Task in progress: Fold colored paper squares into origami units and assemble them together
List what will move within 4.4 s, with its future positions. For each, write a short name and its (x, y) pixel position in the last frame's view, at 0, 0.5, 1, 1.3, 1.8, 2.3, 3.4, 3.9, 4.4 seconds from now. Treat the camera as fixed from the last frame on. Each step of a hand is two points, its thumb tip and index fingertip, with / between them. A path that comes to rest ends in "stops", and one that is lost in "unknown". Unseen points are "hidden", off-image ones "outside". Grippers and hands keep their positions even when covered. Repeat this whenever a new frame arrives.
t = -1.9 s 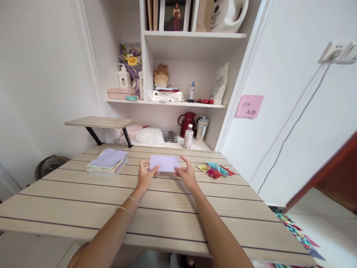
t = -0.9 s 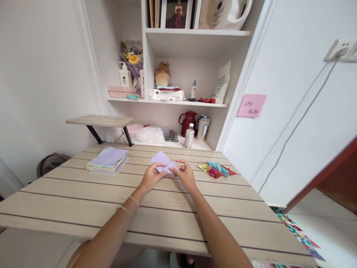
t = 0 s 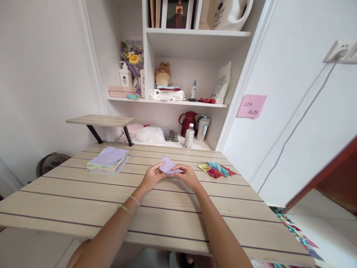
left hand: (168, 175)/(166, 163) (166, 170)/(163, 161) (164, 169)/(164, 168) (163, 168)/(163, 167) (165, 170)/(166, 169) (163, 169)/(162, 168) (165, 172)/(165, 170) stops

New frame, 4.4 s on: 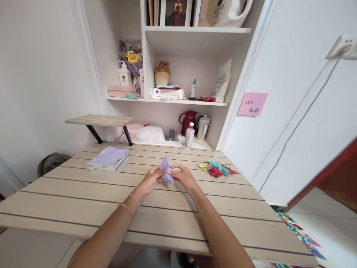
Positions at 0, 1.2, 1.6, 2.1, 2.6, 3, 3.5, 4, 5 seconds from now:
left hand: (165, 171)/(166, 169) (165, 168)/(168, 169) (165, 173)/(165, 166) (166, 176)/(167, 170) (165, 169)/(164, 167) (168, 174)/(166, 167) (164, 169)/(163, 164) (166, 170)/(164, 161) (165, 171)/(163, 166)

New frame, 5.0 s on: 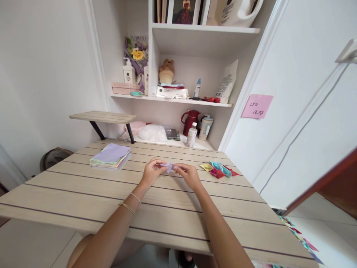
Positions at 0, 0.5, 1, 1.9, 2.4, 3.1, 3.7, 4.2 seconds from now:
purple origami paper: (168, 167) (172, 171) (171, 168) (170, 171) (169, 168) (171, 174) (169, 169) (169, 168)
left hand: (168, 169)/(166, 165) (170, 175)/(168, 172) (167, 168)/(169, 167) (167, 169)/(166, 167) (168, 168)/(164, 163) (170, 171)/(170, 170) (171, 174)/(170, 168) (170, 173)/(171, 166)

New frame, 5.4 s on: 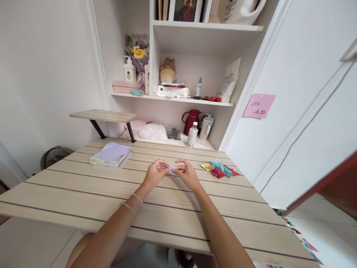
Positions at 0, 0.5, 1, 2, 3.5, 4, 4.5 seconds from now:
purple origami paper: (171, 169) (169, 169) (169, 168) (170, 177) (169, 162) (206, 154) hidden
left hand: (170, 170)/(169, 166) (168, 167)/(170, 170) (166, 165)/(167, 167) (170, 171)/(171, 175) (164, 161)/(165, 158) (136, 158)/(132, 150) (121, 162)/(123, 164)
right hand: (174, 170)/(175, 164) (174, 169)/(174, 170) (173, 169)/(174, 170) (174, 175)/(172, 176) (176, 168)/(173, 163) (210, 162)/(209, 158) (203, 161)/(202, 156)

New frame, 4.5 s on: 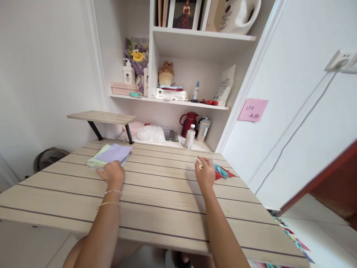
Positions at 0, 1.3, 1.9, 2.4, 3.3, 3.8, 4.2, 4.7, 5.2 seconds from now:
purple origami paper: (114, 154) (178, 158) (169, 163) (170, 161) (166, 161) (166, 161) (172, 168) (171, 163) (169, 165)
left hand: (119, 164)/(120, 166) (160, 165)/(157, 159) (166, 169)/(161, 161) (158, 163)/(158, 162) (166, 170)/(166, 170) (164, 167)/(164, 170) (168, 174)/(167, 165) (168, 171)/(167, 163) (167, 169)/(166, 170)
right hand: (200, 163)/(199, 158) (185, 164)/(183, 165) (177, 166)/(183, 160) (173, 168)/(186, 160) (173, 171)/(172, 171) (172, 170)/(173, 173) (174, 176)/(172, 163) (176, 168)/(176, 164) (174, 169)/(172, 171)

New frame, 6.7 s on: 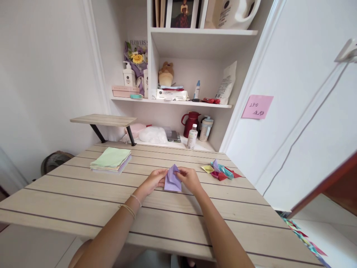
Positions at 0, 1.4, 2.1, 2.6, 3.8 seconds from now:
purple origami paper: (173, 179) (173, 173) (169, 173) stops
right hand: (176, 174)/(173, 173) (180, 169)/(180, 166) (175, 175)/(174, 171) (178, 172)/(178, 170) (176, 173)/(173, 173)

